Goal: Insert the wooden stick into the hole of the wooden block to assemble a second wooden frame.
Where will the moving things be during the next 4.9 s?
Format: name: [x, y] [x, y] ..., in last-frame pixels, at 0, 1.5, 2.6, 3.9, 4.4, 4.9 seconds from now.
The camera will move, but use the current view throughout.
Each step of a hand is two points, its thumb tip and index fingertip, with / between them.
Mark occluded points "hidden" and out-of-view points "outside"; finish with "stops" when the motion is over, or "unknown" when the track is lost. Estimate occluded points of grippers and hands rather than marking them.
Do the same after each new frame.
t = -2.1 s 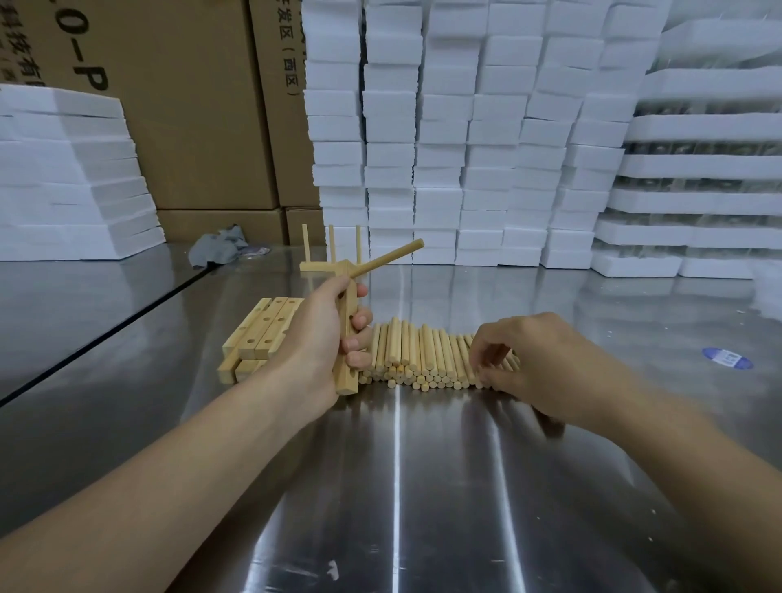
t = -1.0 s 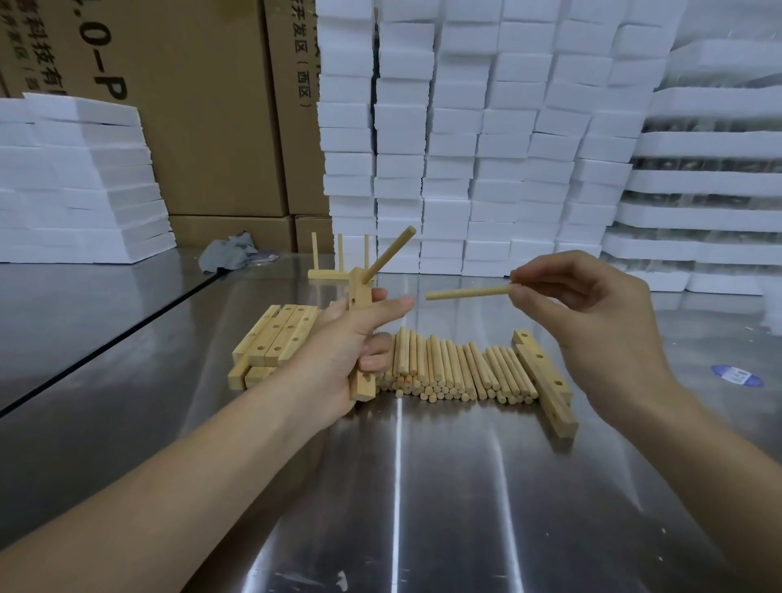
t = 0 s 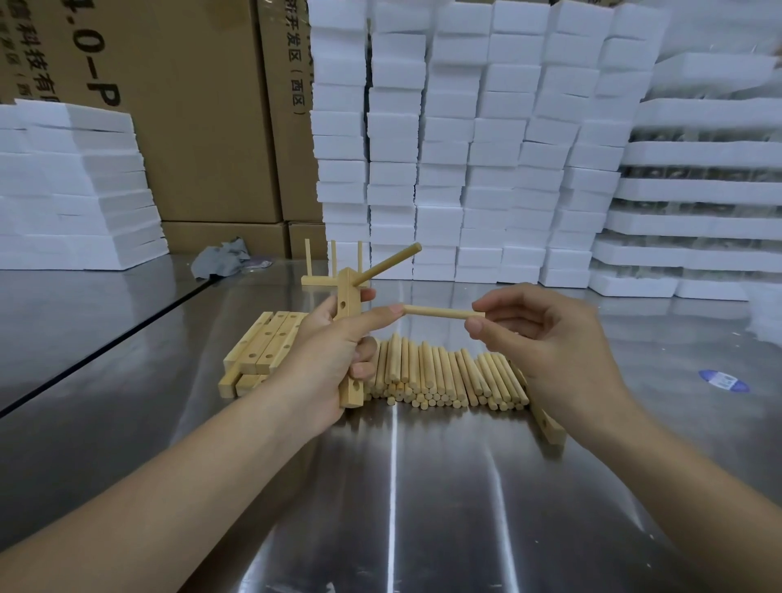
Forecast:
wooden block with peg (frame base): [349, 340] [393, 348] [366, 328] [394, 356] [399, 353] [404, 349]
wooden stick: [445, 313] [458, 337] [444, 295] [453, 358] [450, 359] [421, 356]
left hand: [402, 311]/[380, 296] [416, 293]/[432, 306] [402, 295]/[406, 302] [397, 298]/[428, 329] [400, 288]/[435, 324] [413, 289]/[441, 328]
right hand: [468, 324]/[477, 309] [451, 344]/[450, 343] [488, 301]/[473, 289] [432, 360]/[430, 350] [432, 359]/[423, 362] [426, 359]/[420, 400]

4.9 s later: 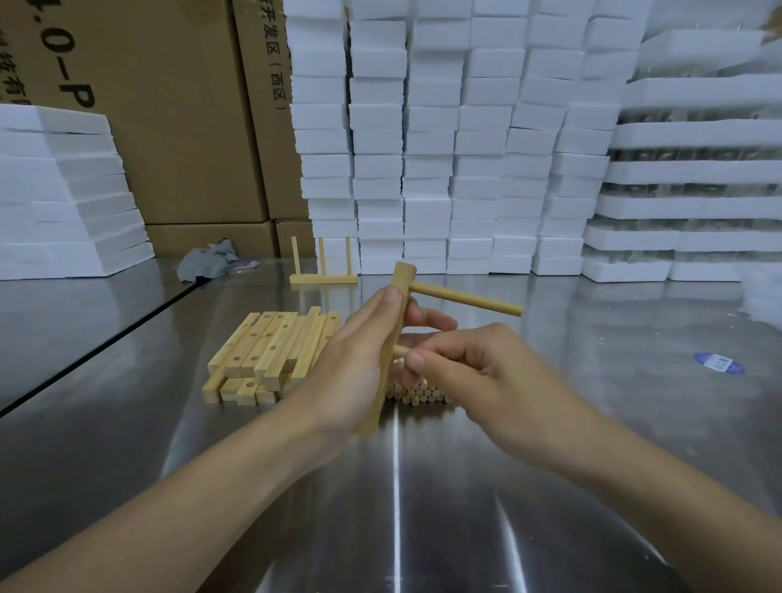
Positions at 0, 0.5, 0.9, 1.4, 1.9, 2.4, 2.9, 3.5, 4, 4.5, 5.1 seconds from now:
wooden block with peg (frame base): [389, 347] [388, 342] [390, 349] [385, 369] [327, 322] [319, 333] [324, 336] [326, 336] stops
wooden stick: [407, 353] [400, 351] [403, 353] [406, 368] [354, 284] [354, 286] [361, 292] stops
wooden stick: hidden hidden hidden hidden hidden hidden hidden hidden hidden [509, 376] [468, 312]
left hand: [396, 284]/[427, 324] [396, 280]/[430, 321] [396, 285]/[431, 324] [409, 299]/[435, 345] [306, 264]/[350, 296] [313, 287]/[336, 306] [320, 291]/[340, 309] [322, 292]/[342, 311] stops
right hand: [412, 356]/[407, 399] [414, 345]/[389, 386] [408, 355]/[396, 394] [406, 368]/[406, 385] [490, 293]/[481, 311] [459, 399]/[459, 354] [464, 402]/[465, 381] [482, 419]/[465, 353] [493, 430]/[466, 353] [495, 398]/[480, 360] [499, 296]/[492, 293]

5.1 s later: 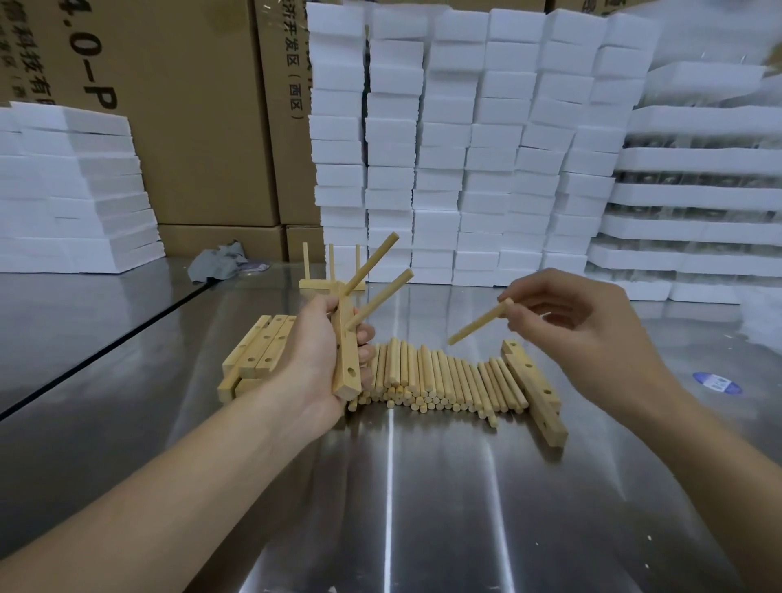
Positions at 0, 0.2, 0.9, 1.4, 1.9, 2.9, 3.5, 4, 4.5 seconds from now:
wooden block with peg (frame base): [346, 342] [359, 346] [380, 326] [391, 318] [381, 320] [361, 310] [381, 316] [414, 313] hidden
wooden stick: [380, 300] [388, 298] [434, 314] [451, 329] [437, 324] [417, 308] [426, 295] [451, 267] hidden
wooden stick: [479, 323] [466, 363] [431, 388] [397, 387] [428, 388] [409, 373] [443, 346] [503, 290] hidden
left hand: [342, 300]/[361, 320] [357, 308]/[374, 326] [378, 268]/[422, 275] [394, 258]/[444, 277] [379, 264]/[419, 272] [356, 253]/[397, 287] [371, 279]/[393, 296] [418, 304]/[394, 292] unknown
right hand: [510, 309]/[503, 306] [492, 316]/[490, 328] [408, 386]/[404, 395] [410, 374]/[412, 423] [403, 395]/[418, 395] [425, 344]/[431, 404] [473, 307]/[465, 316] [468, 327]/[457, 327] unknown

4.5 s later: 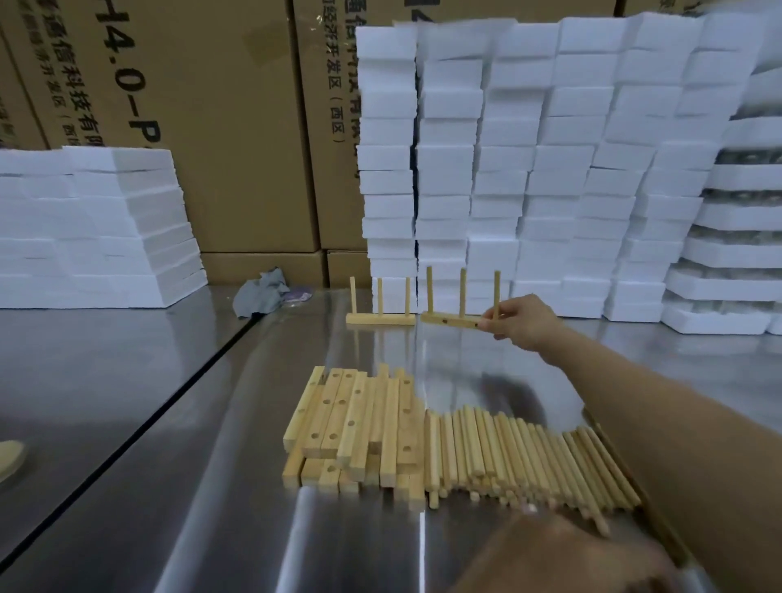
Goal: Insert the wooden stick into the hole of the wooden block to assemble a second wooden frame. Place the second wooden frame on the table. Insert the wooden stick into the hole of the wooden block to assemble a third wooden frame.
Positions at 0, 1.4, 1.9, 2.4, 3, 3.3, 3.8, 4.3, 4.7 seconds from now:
wooden block with holes: hidden hidden hidden hidden hidden hidden [398, 439] [417, 348] [533, 393]

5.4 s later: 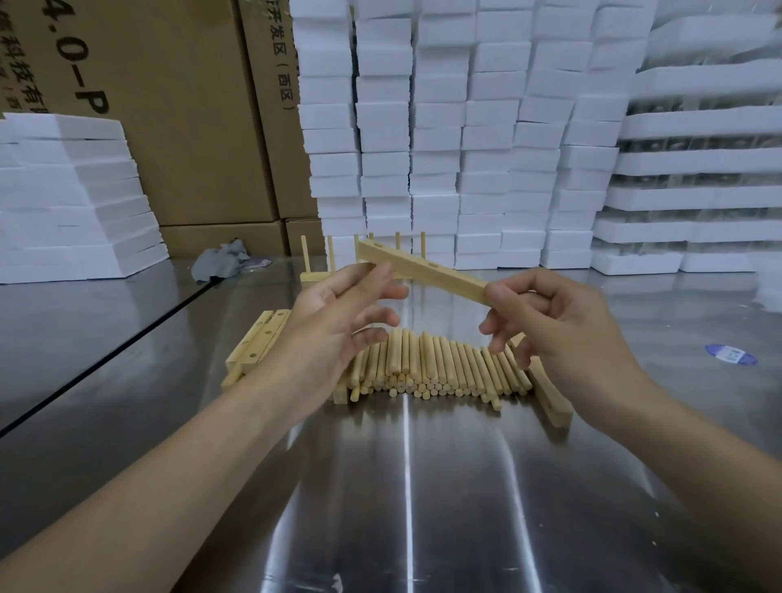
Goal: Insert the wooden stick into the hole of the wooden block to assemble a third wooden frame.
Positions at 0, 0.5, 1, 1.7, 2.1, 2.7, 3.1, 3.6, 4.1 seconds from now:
wooden block with holes: [423, 270] [332, 291] [332, 299] [344, 315] [337, 311] [344, 311] [380, 344] [396, 346] [408, 307]
wooden stick: hidden hidden hidden [444, 288] [439, 288] [438, 295] [471, 303] [471, 307] [454, 308]
left hand: [389, 265]/[398, 270] [320, 249]/[347, 262] [325, 254]/[352, 265] [405, 294]/[400, 293] [392, 293]/[390, 286] [394, 299]/[397, 293] [388, 279]/[410, 311] [408, 287]/[438, 300] [414, 295]/[425, 258]
right hand: [497, 284]/[488, 296] [473, 344]/[467, 332] [432, 361]/[426, 349] [484, 297]/[482, 283] [476, 302]/[482, 284] [471, 310]/[480, 291] [471, 311]/[467, 303] [469, 315]/[467, 299] [469, 302]/[458, 320]

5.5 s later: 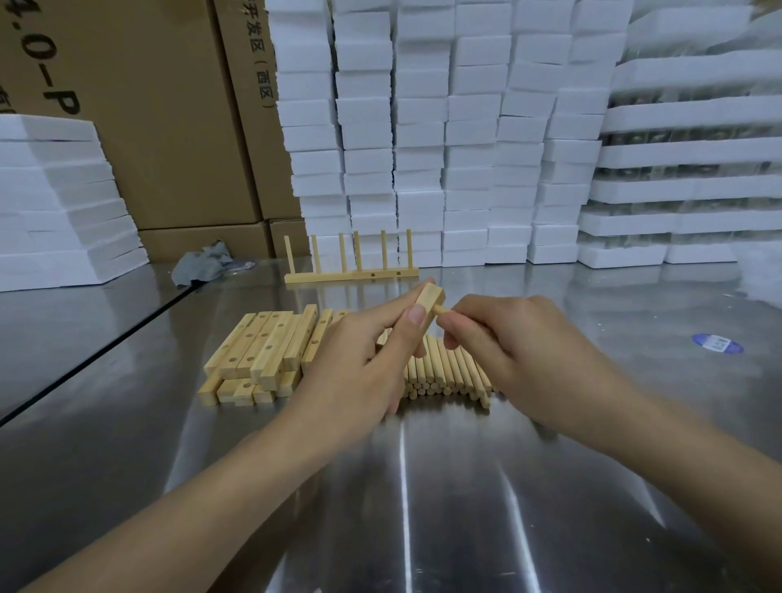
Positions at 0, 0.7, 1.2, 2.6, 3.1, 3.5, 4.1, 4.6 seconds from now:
wooden block with holes: [419, 313] [422, 314] [423, 307] [414, 303] [412, 300] [412, 297] [358, 281] [301, 302]
wooden stick: [442, 312] [440, 320] [453, 330] [436, 311] [439, 306] [455, 325] [420, 284] [348, 236]
left hand: [417, 306]/[437, 276] [421, 316]/[438, 277] [412, 309]/[430, 270] [403, 299]/[420, 265] [405, 294]/[422, 260] [403, 292]/[421, 252] [353, 260]/[369, 242] [284, 248]/[314, 253]
right hand: [447, 312]/[452, 354] [442, 323]/[439, 351] [444, 329]/[420, 348] [442, 310]/[427, 340] [444, 311]/[437, 346] [449, 300]/[419, 337] [435, 327]/[434, 311] [406, 396]/[399, 363]

